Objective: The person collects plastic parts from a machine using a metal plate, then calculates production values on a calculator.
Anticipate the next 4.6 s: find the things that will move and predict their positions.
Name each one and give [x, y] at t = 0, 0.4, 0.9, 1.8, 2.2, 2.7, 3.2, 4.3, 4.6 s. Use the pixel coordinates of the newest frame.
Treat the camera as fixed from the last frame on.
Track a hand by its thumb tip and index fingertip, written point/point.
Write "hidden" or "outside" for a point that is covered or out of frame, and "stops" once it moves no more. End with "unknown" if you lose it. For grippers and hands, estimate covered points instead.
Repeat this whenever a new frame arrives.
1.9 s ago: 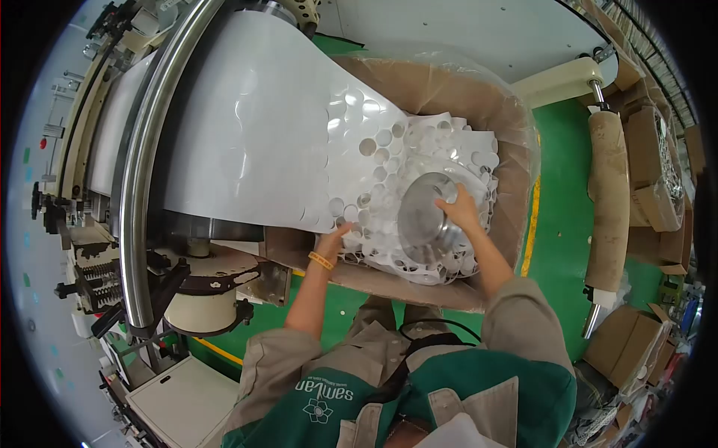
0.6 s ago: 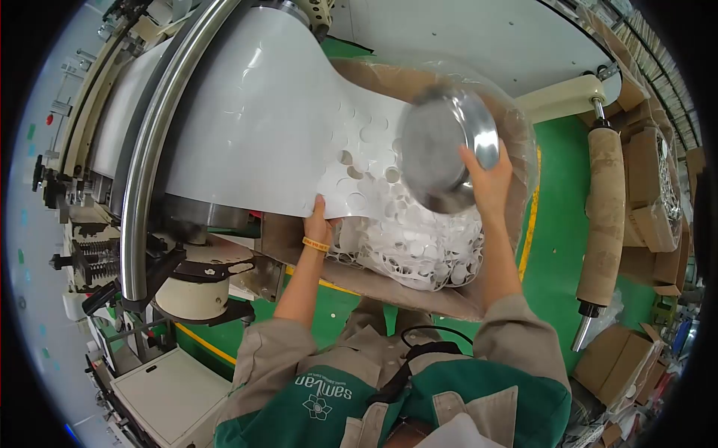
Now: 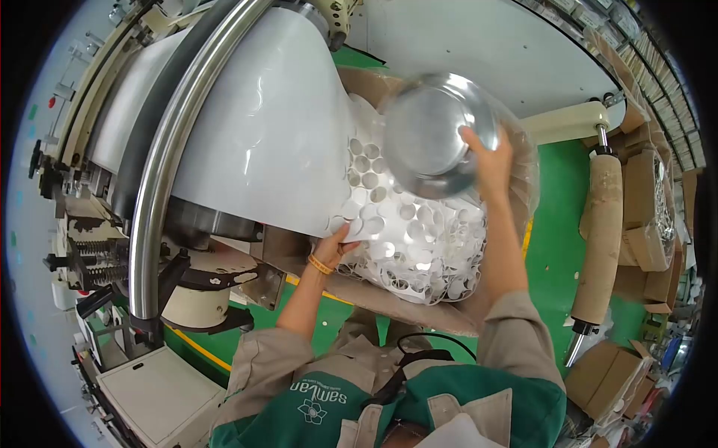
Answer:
round metal plate: [440, 136] [484, 144] [483, 149] [447, 233] [434, 216] [437, 179] [453, 157] [444, 240] [503, 207]
white die-cut plastic sheet: [286, 140] [290, 146] [296, 148] [312, 141] [291, 144] [287, 143] [289, 142] [319, 146] [294, 156]
left hand: [346, 226]/[350, 220] [349, 238]/[354, 235] [333, 218]/[338, 221] [366, 222]/[377, 218] [361, 226]/[365, 223] [338, 219]/[343, 214] [340, 231]/[344, 224] [311, 217]/[317, 217] [371, 230]/[380, 228]
right hand: [462, 134]/[471, 125] [490, 136]/[502, 125] [503, 148]/[515, 143] [447, 217]/[463, 201] [453, 203]/[473, 192] [445, 164]/[461, 161] [456, 151]/[469, 145] [440, 224]/[455, 208] [513, 203]/[533, 194]

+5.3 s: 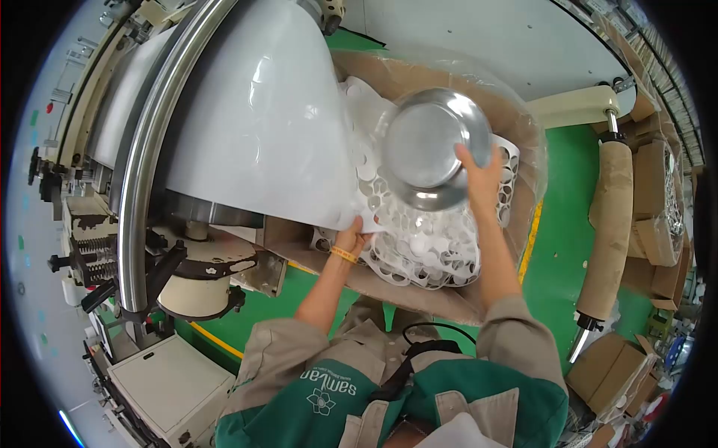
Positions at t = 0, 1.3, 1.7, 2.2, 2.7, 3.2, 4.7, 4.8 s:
round metal plate: [435, 149] [470, 209] [489, 137] [471, 137] [502, 130] [467, 154] [420, 238] [441, 235]
white die-cut plastic sheet: [275, 134] [294, 124] [308, 128] [291, 126] [281, 126] [282, 123] [275, 131] [275, 131]
left hand: [359, 217]/[360, 209] [390, 214]/[394, 210] [381, 214]/[389, 214] [339, 201]/[347, 198] [327, 207]/[330, 207] [334, 206]/[333, 201] [344, 225]/[342, 218] [327, 211]/[322, 206]
right hand: [461, 146]/[474, 138] [476, 200]/[492, 189] [534, 162]/[539, 159] [485, 136]/[502, 132] [511, 124]/[529, 122] [488, 161]/[503, 154] [436, 219]/[459, 209] [450, 221]/[472, 204]

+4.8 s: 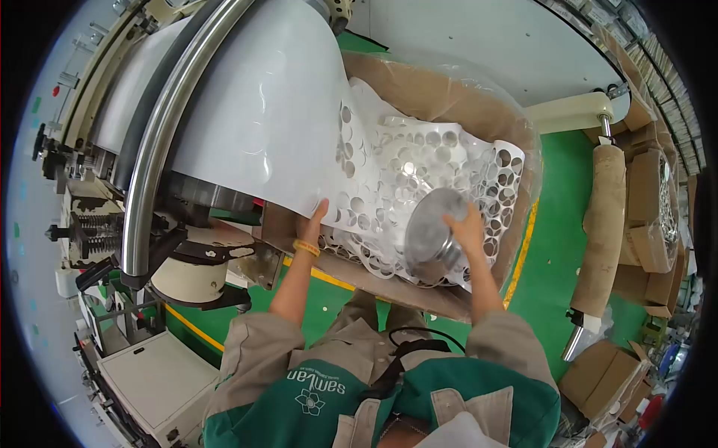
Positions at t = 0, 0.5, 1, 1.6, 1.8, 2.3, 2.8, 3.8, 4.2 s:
round metal plate: [436, 233] [438, 179] [430, 175] [482, 213] [517, 167] [467, 192] [474, 174] [498, 163] [494, 218]
white die-cut plastic sheet: [278, 125] [284, 127] [285, 121] [316, 123] [311, 128] [294, 122] [290, 127] [291, 126] [295, 122]
left hand: [326, 205]/[321, 200] [332, 207]/[338, 206] [354, 219]/[356, 219] [375, 196]/[387, 190] [359, 198]/[372, 196] [339, 189]/[346, 191] [332, 206]/[342, 211] [350, 220]/[356, 223] [355, 222]/[355, 222]
right hand: [446, 219]/[468, 203] [444, 168]/[465, 156] [436, 168]/[455, 154] [495, 201]/[513, 187] [550, 180]/[561, 169] [479, 183]/[502, 166] [485, 158]/[504, 141] [499, 144]/[522, 137] [500, 206]/[523, 191]

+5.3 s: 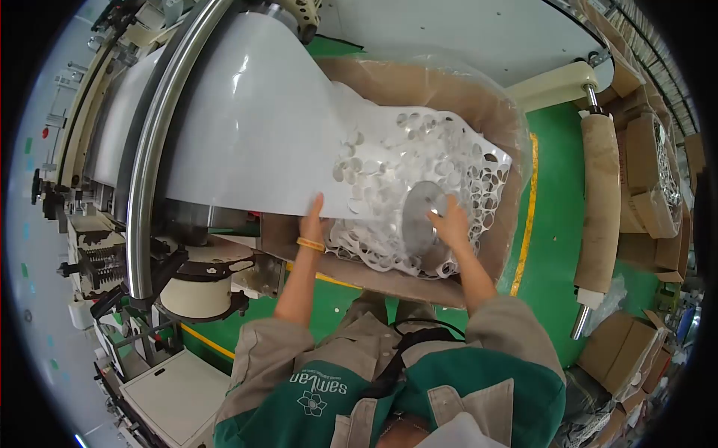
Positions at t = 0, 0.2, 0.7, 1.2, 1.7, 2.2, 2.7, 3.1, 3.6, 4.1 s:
round metal plate: [425, 224] [431, 177] [441, 115] [426, 121] [420, 143] [447, 195] [461, 191] [419, 168] [400, 144] [441, 223]
white die-cut plastic sheet: [275, 134] [272, 133] [269, 133] [281, 143] [291, 156] [267, 144] [279, 126] [268, 135] [260, 136] [307, 142]
left hand: [321, 197]/[324, 196] [312, 192]/[321, 190] [325, 205]/[330, 200] [330, 218]/[335, 214] [311, 202]/[315, 200] [314, 195]/[324, 188] [329, 195]/[344, 199] [341, 211]/[345, 215] [323, 209]/[337, 199] [366, 220]/[371, 221]
right hand: [429, 215]/[448, 201] [446, 173]/[465, 158] [452, 109]/[466, 107] [438, 114]/[452, 101] [454, 139]/[469, 125] [460, 188]/[485, 169] [460, 171]/[477, 156] [432, 158]/[450, 155] [419, 130]/[433, 126] [443, 218]/[463, 201]

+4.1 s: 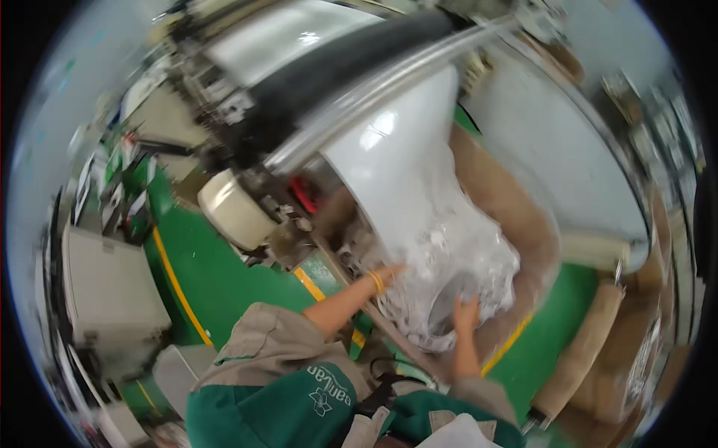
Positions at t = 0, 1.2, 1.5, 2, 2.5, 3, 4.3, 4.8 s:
white die-cut plastic sheet: [404, 174] [330, 286] stops
left hand: [403, 263]/[402, 267] [151, 284]/[156, 277] [148, 269]/[149, 266] [144, 287]/[146, 288] [113, 226]/[115, 227] [135, 232]/[139, 235] [137, 219]/[140, 222] [139, 219]/[143, 222]
right hand: [459, 299]/[480, 295] [197, 302]/[203, 300] [135, 243]/[139, 250] [116, 210]/[121, 212] [81, 180]/[81, 180] stops

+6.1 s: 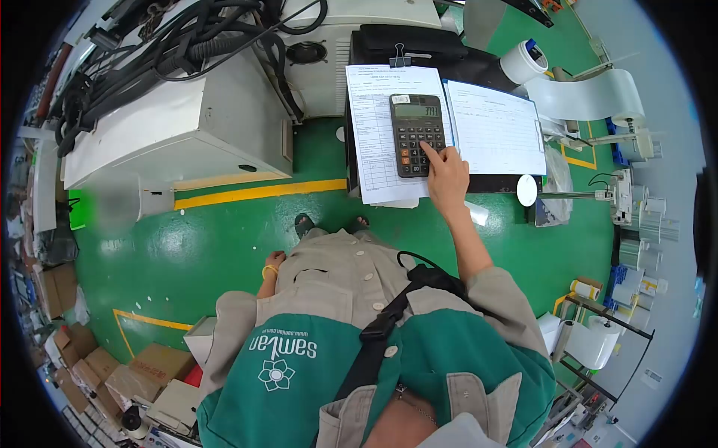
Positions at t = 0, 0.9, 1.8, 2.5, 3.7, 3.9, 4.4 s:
left hand: [279, 253]/[277, 251] [283, 251]/[281, 249] [249, 293]/[251, 292] [214, 324]/[217, 322] [158, 447]/outside [159, 447]/outside [173, 447]/outside
right hand: [435, 162]/[426, 146] [448, 193]/[443, 185] [236, 260]/[241, 253] [129, 265]/[135, 261] outside outside [142, 446]/[143, 444]

